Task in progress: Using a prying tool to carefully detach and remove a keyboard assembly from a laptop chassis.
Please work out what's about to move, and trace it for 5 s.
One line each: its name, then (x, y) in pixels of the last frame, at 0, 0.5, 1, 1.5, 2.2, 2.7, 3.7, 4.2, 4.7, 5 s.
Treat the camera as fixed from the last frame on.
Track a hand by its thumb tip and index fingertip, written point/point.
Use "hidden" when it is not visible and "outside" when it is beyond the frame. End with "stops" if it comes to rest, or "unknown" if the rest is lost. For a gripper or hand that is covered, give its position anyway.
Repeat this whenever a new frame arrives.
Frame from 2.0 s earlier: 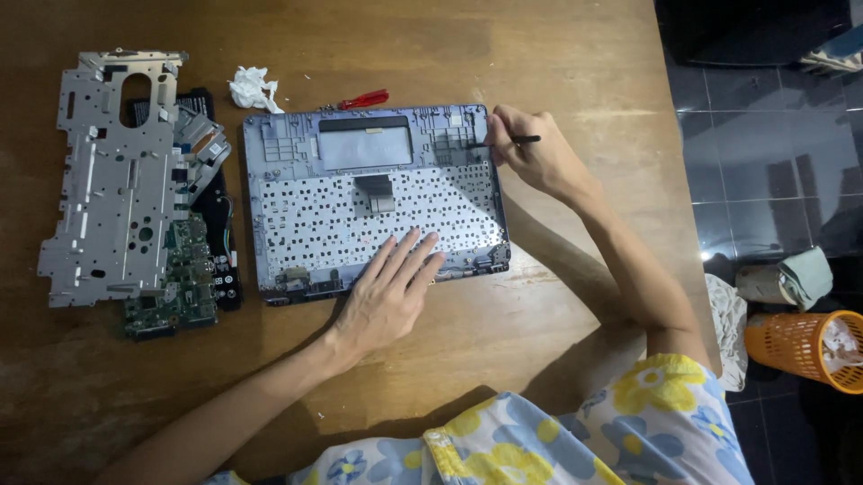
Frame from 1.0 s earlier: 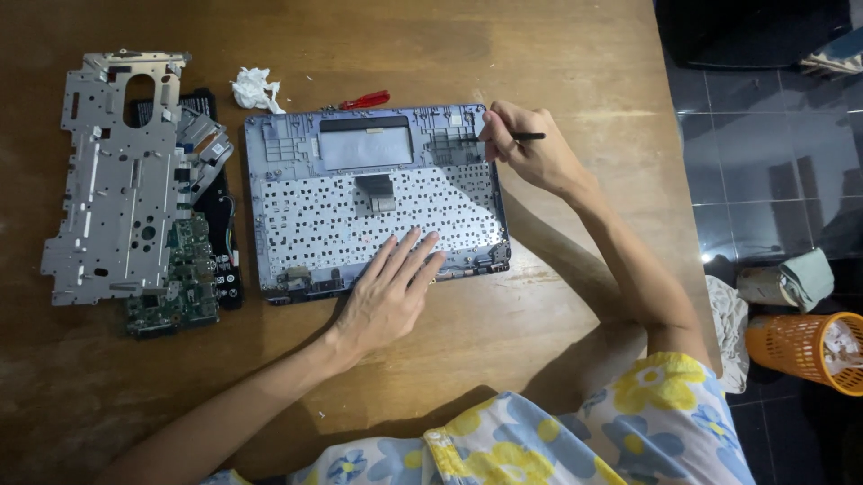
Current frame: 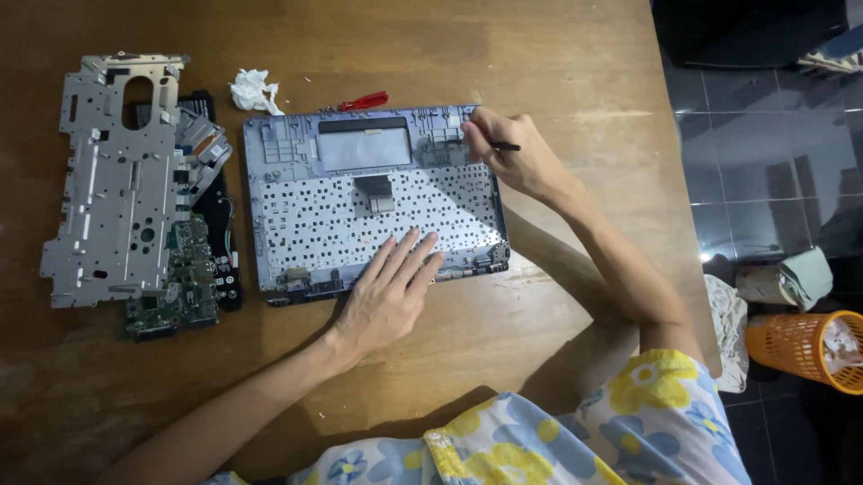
thin black prying tool: (485, 143) (498, 116) (520, 108) (518, 102) (510, 91) (509, 95) (504, 106) stops
right hand: (462, 128)/(471, 149) (473, 117)/(477, 120) (494, 99)/(498, 113) (496, 81)/(488, 122) (490, 70)/(485, 104) (489, 73)/(491, 106) (481, 95)/(489, 127) (481, 92)/(498, 125) (478, 98)/(486, 123) (474, 93)/(482, 118)

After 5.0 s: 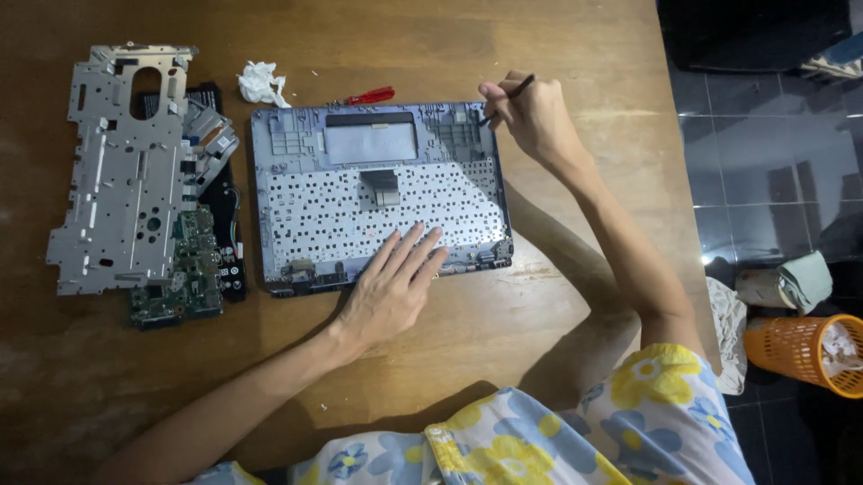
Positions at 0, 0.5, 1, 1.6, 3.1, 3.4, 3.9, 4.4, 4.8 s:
thin black prying tool: (507, 100) (524, 110) (518, 129) (510, 128) (488, 132) (483, 135) (511, 142) (517, 147) (522, 136)
right hand: (482, 88)/(488, 114) (502, 94)/(502, 126) (491, 124)/(501, 166) (488, 115)/(492, 152) (465, 131)/(471, 153) (455, 141)/(458, 155) (495, 139)/(489, 156) (494, 148)/(499, 183) (506, 137)/(502, 155)

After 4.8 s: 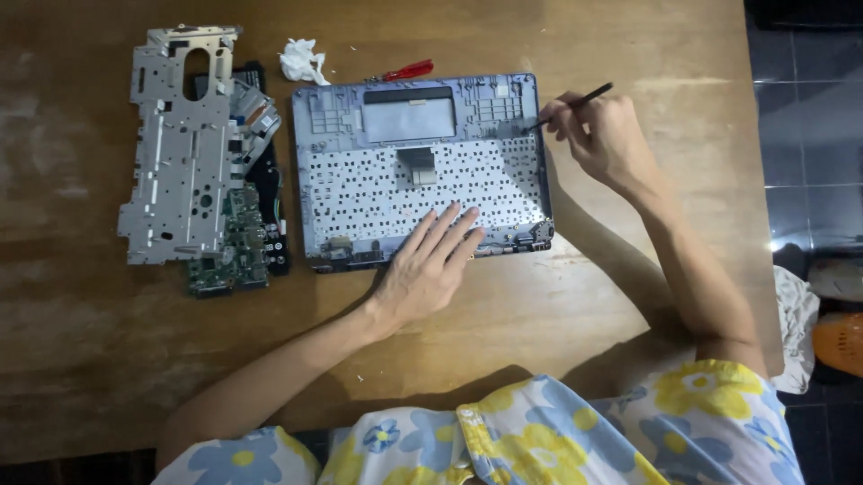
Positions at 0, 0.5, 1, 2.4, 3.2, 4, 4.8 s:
thin black prying tool: (569, 108) (583, 102) (572, 120) (576, 123) (572, 124) stops
left hand: (460, 258)/(483, 230) (458, 257)/(483, 228) (457, 258)/(483, 228) (487, 232)/(500, 205) stops
right hand: (551, 108)/(547, 129) (557, 104)/(552, 129) (557, 124)/(551, 139) (556, 127)/(561, 150) (552, 127)/(556, 149) (556, 125)/(556, 140) (544, 133)/(550, 161)

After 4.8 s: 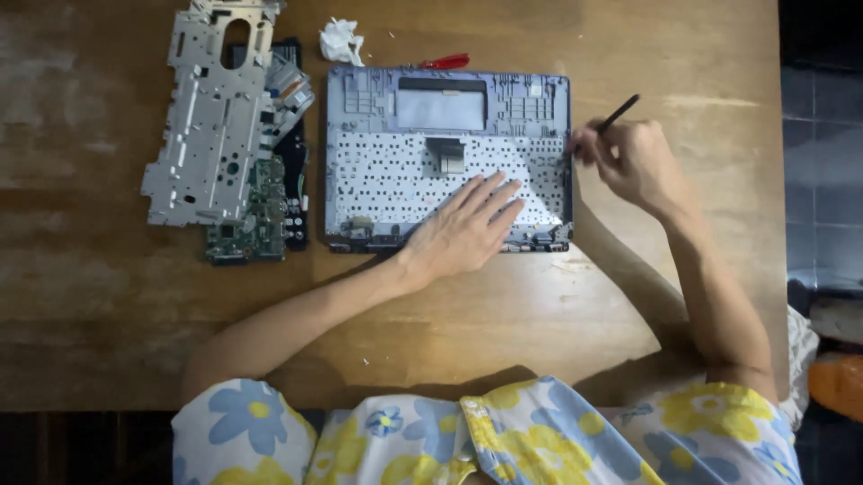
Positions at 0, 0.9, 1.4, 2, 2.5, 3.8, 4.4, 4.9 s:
thin black prying tool: (601, 128) (603, 142) (596, 153) (594, 163) (588, 179) (563, 226) (546, 234) (540, 238)
left hand: (508, 229)/(526, 200) (509, 233)/(526, 203) (509, 233)/(527, 203) (510, 232)/(526, 204) (510, 232)/(528, 203) (487, 280)/(504, 265) (492, 281)/(498, 272) (491, 282)/(497, 275)
right hand: (575, 133)/(577, 162) (581, 150)/(586, 169) (574, 164)/(580, 180) (575, 178)/(582, 190) (569, 192)/(580, 203) (539, 235)/(546, 239) (532, 242)/(537, 251) (521, 245)/(524, 251)

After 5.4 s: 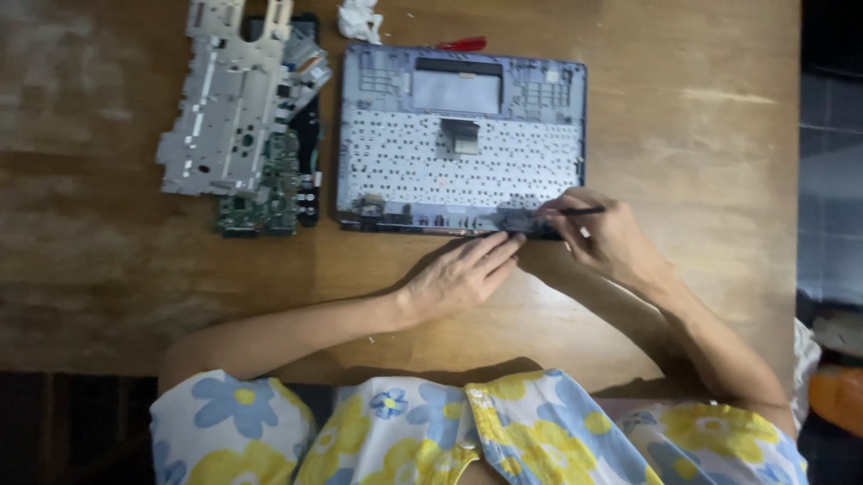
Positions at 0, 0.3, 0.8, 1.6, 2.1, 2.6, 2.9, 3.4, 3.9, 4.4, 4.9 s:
thin black prying tool: (566, 213) (572, 210) (568, 214) (558, 216) (541, 204) (539, 196) (520, 196) (499, 195) (493, 194) (482, 198) (475, 194)
right hand: (546, 218)/(541, 215) (547, 212)/(546, 216) (544, 220)/(553, 232) (532, 222)/(534, 231) (522, 212)/(523, 218) (511, 204)/(513, 211) (495, 203)/(499, 211) (480, 204)/(483, 212) (475, 204)/(480, 212) (467, 210)/(477, 221) (457, 206)/(467, 218)

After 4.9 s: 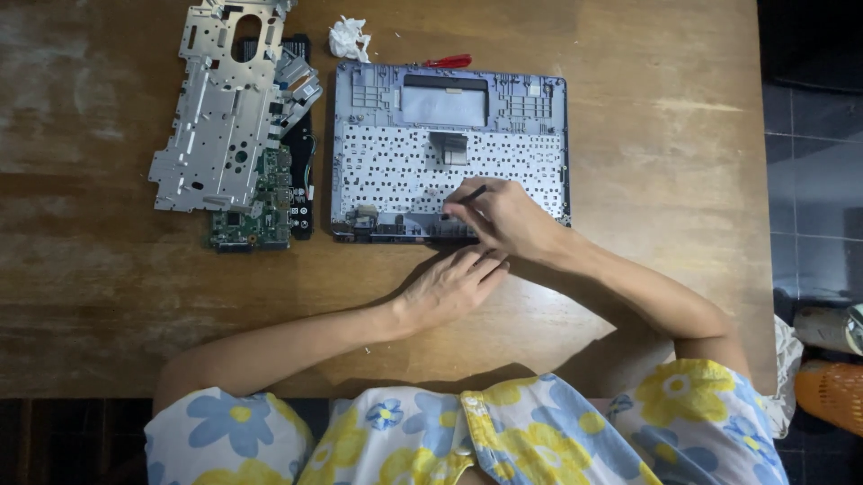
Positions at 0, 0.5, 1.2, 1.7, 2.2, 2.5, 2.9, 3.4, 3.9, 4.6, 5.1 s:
thin black prying tool: (465, 201) (464, 198) (433, 203) (430, 203) (440, 184) (442, 160) (412, 146) (376, 112) (383, 117) (429, 104) (442, 122)
left hand: (489, 276)/(500, 269) (491, 274)/(500, 268) (490, 276)/(505, 265) (486, 272)/(506, 265) (382, 194)/(405, 201) (393, 230)/(398, 225) (407, 245)/(403, 244) (411, 256)/(401, 254) (412, 254)/(399, 253) (403, 241)/(401, 253) (412, 255)/(398, 255)
right hand: (449, 212)/(458, 224) (452, 209)/(465, 220) (422, 211)/(433, 220) (415, 213)/(421, 217) (414, 196)/(414, 209) (423, 183)/(429, 197) (398, 167)/(400, 182) (357, 123)/(362, 140) (367, 126)/(369, 136) (416, 103)/(417, 118) (417, 137)/(427, 156)

